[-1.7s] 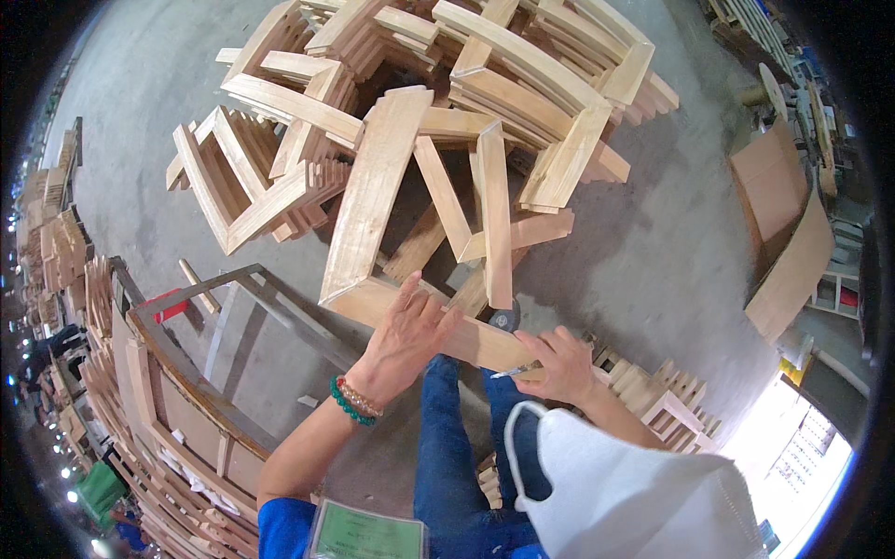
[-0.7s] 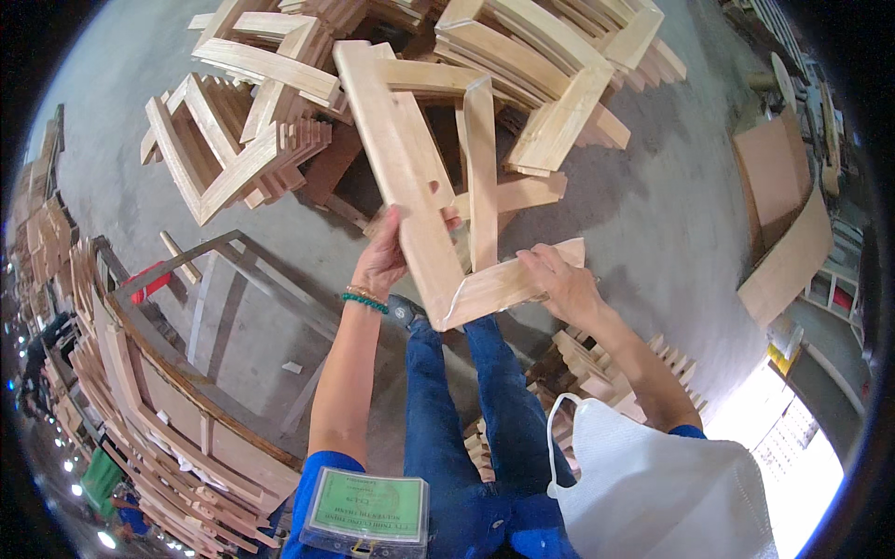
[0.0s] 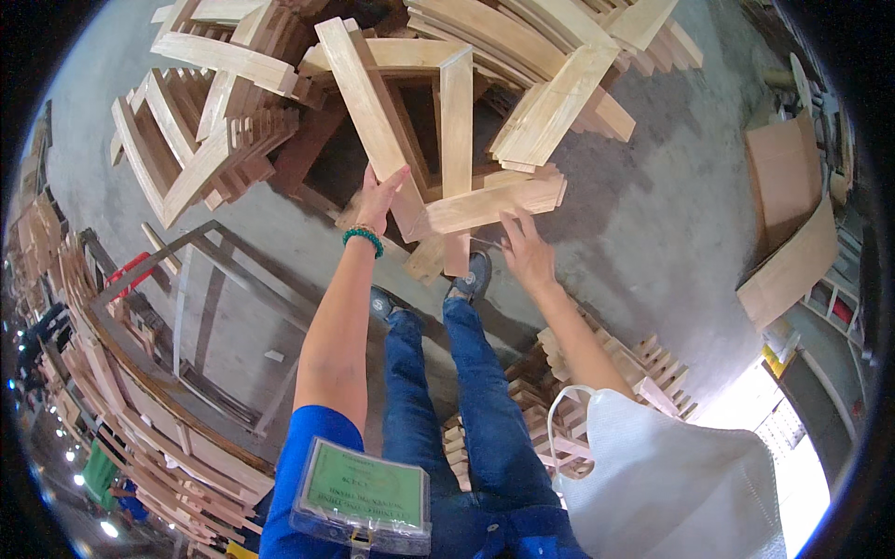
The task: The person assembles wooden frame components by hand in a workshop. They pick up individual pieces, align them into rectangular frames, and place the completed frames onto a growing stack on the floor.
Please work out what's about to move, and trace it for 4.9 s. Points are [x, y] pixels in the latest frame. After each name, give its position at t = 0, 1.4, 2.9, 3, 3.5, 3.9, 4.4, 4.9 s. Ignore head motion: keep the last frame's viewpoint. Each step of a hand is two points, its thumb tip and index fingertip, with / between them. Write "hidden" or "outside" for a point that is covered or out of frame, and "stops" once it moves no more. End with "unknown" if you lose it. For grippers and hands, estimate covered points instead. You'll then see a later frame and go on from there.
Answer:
L-shaped wooden frame piece: hidden hidden [261, 329] [326, 307] [415, 164] [459, 122] [476, 127] [471, 132]
small metal scraper knife: [489, 243] [525, 305] [450, 305] [506, 273] [475, 189] [470, 188] [473, 239] [480, 233]
left hand: [410, 160]/[396, 153] [368, 284]/[370, 263] [349, 405]/[379, 374] [399, 359]/[434, 341] [429, 248]/[449, 246] [465, 270]/[441, 264] [473, 260]/[455, 244] [476, 266]/[448, 241]
right hand: [511, 242]/[508, 211] [518, 328]/[519, 321] [418, 331]/[418, 306] [450, 285]/[447, 259] [440, 212]/[450, 186] [455, 208]/[471, 189] [460, 250]/[478, 217] [459, 249]/[482, 228]

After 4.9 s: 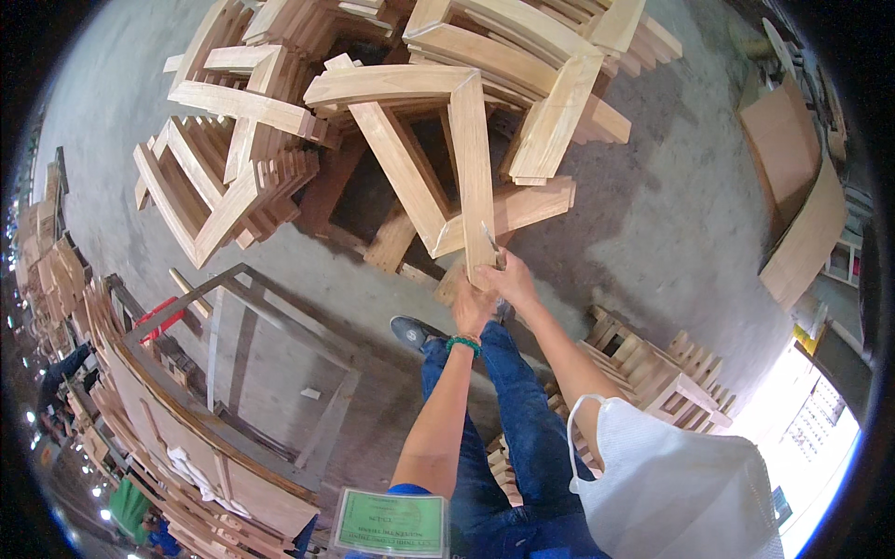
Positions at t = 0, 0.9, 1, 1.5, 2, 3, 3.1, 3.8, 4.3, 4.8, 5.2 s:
L-shaped wooden frame piece: [473, 154] [458, 161] [452, 161] [444, 187] [437, 174] [447, 239] [447, 239] hidden hidden hidden hidden
small metal scraper knife: [496, 252] [495, 249] [494, 248] [500, 250] hidden hidden hidden hidden hidden [280, 516] outside
left hand: [497, 284]/[467, 264] [500, 294]/[459, 266] [500, 297]/[457, 270] [456, 364]/[444, 346] [426, 375]/[421, 358] [397, 512]/[395, 488] [389, 524]/[382, 503] [392, 549]/[392, 539] [444, 542]/[449, 535] [426, 550]/[429, 549] [408, 552]/[412, 550]
right hand: [478, 269]/[498, 247] [470, 275]/[499, 239] [470, 274]/[502, 237] [473, 273]/[501, 248] [491, 263]/[522, 231] [537, 354]/[537, 352] [529, 366]/[528, 361] [324, 469]/[327, 456] [302, 492]/[304, 480] [296, 522]/[301, 514] outside

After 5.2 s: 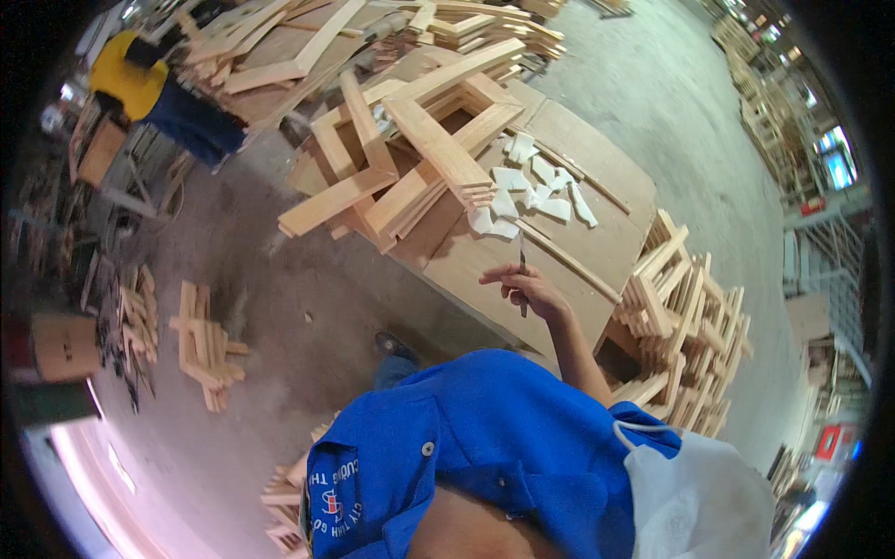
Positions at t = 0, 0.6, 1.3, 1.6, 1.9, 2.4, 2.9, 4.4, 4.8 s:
small metal scraper knife: [523, 270] [555, 227] hidden hidden hidden hidden hidden hidden hidden
stack of L-shaped wooden pieces: [445, 143] [445, 143] [445, 143] [445, 143] [453, 145] [447, 144] [441, 137] [145, 324] [145, 341]
left hand: [358, 407]/[361, 411] [303, 298]/[306, 294] [374, 233]/[384, 234] [373, 220]/[389, 226] [379, 217]/[392, 226] [416, 224]/[398, 192] [418, 214]/[407, 185] [194, 378]/[178, 367] [195, 398]/[183, 389]
right hand: [505, 279]/[490, 276] [552, 198]/[539, 196] [529, 150]/[519, 150] [519, 134]/[511, 141] [515, 137]/[504, 144] [503, 134]/[488, 136] [509, 139]/[495, 142] [181, 276]/[183, 280] [190, 321]/[194, 324]

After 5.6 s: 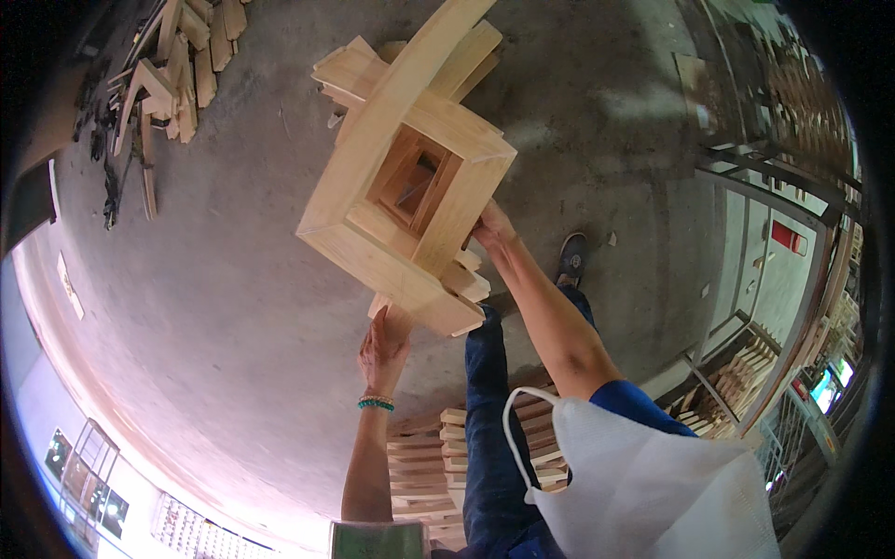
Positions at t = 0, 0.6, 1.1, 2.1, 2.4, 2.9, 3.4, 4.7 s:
stack of L-shaped wooden pieces: [406, 210] [409, 215] [680, 138] stops
left hand: [407, 338]/[384, 305] [413, 330]/[381, 296] [426, 360]/[378, 333] [689, 310]/[677, 281] [720, 275]/[707, 250] [796, 156]/[783, 140] [818, 241]/[806, 224] unknown
right hand: [469, 181]/[456, 184] [482, 189]/[483, 201] [540, 239]/[534, 244] [674, 398]/[668, 398] [699, 385]/[691, 383] [716, 373]/[709, 371] [724, 405]/[719, 406] [757, 361]/[751, 359]

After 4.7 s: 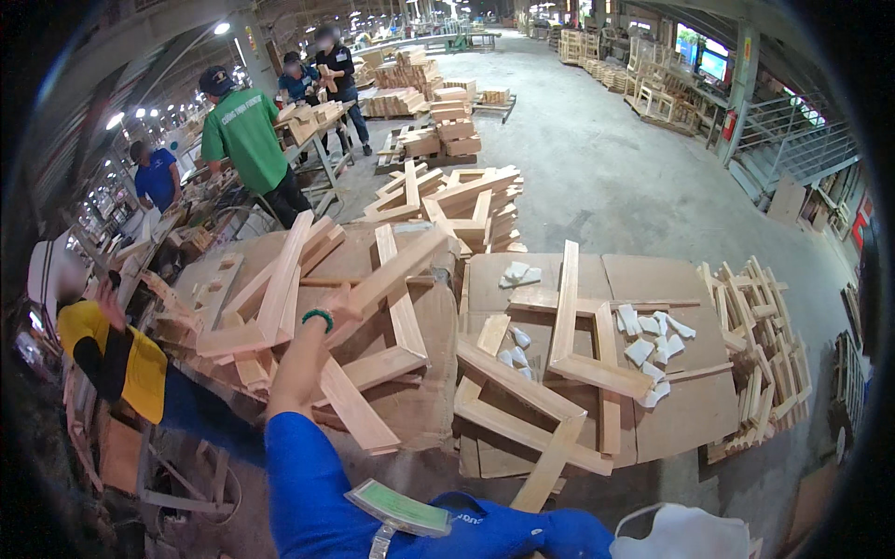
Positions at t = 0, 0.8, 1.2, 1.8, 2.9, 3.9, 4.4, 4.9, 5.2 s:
small metal scraper knife: hidden [685, 425] [614, 461] [623, 464] [624, 461] [678, 411] [644, 436] [698, 441] [742, 467]
L-shaped wooden frame piece: [371, 291] [514, 417] [533, 444] [539, 445] [559, 445] [591, 431] [584, 432] [616, 394] [721, 372]
left hand: [364, 319]/[348, 290] [465, 382]/[478, 355] [496, 413]/[497, 377] [505, 422]/[504, 381] [530, 425]/[523, 381] [558, 420]/[557, 413] [556, 419]/[553, 415] [591, 378]/[581, 367] [705, 398]/[688, 355]
right hand: [608, 498]/[605, 501] [696, 432]/[694, 418] [643, 466]/[634, 461] [643, 470]/[636, 461] [652, 466]/[644, 462] [692, 432]/[689, 418] [658, 455]/[657, 442] [691, 452]/[686, 451] [733, 460]/[726, 459]

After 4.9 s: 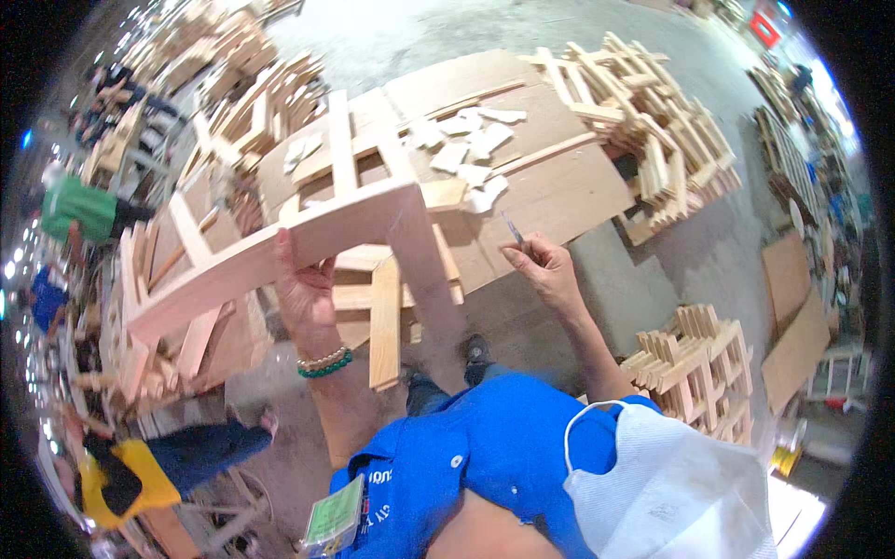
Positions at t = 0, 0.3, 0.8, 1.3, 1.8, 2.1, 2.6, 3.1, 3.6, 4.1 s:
small metal scraper knife: [517, 238] [612, 257] [634, 339] [698, 392] [712, 262] [705, 233] [699, 211] hidden hidden hidden
L-shaped wooden frame piece: [308, 238] [386, 152] [563, 281] [664, 180] [703, 187] [691, 171] [677, 168] [658, 152] [651, 154] [658, 157]
left hand: [277, 235]/[289, 224] [424, 188]/[378, 148] [512, 303]/[544, 257] [655, 156]/[681, 178] [704, 156]/[724, 179] [698, 143]/[712, 159] [686, 183]/[670, 174] [666, 156]/[657, 150] [660, 160]/[647, 153] [666, 166]/[658, 164]
right hand: [510, 254]/[506, 254] [588, 250]/[580, 249] [624, 322]/[609, 328] [698, 373]/[688, 365] [713, 265]/[710, 260] [705, 232]/[702, 239] [703, 215]/[703, 224] [710, 239]/[708, 238] [706, 254]/[701, 257] [703, 254]/[696, 261]

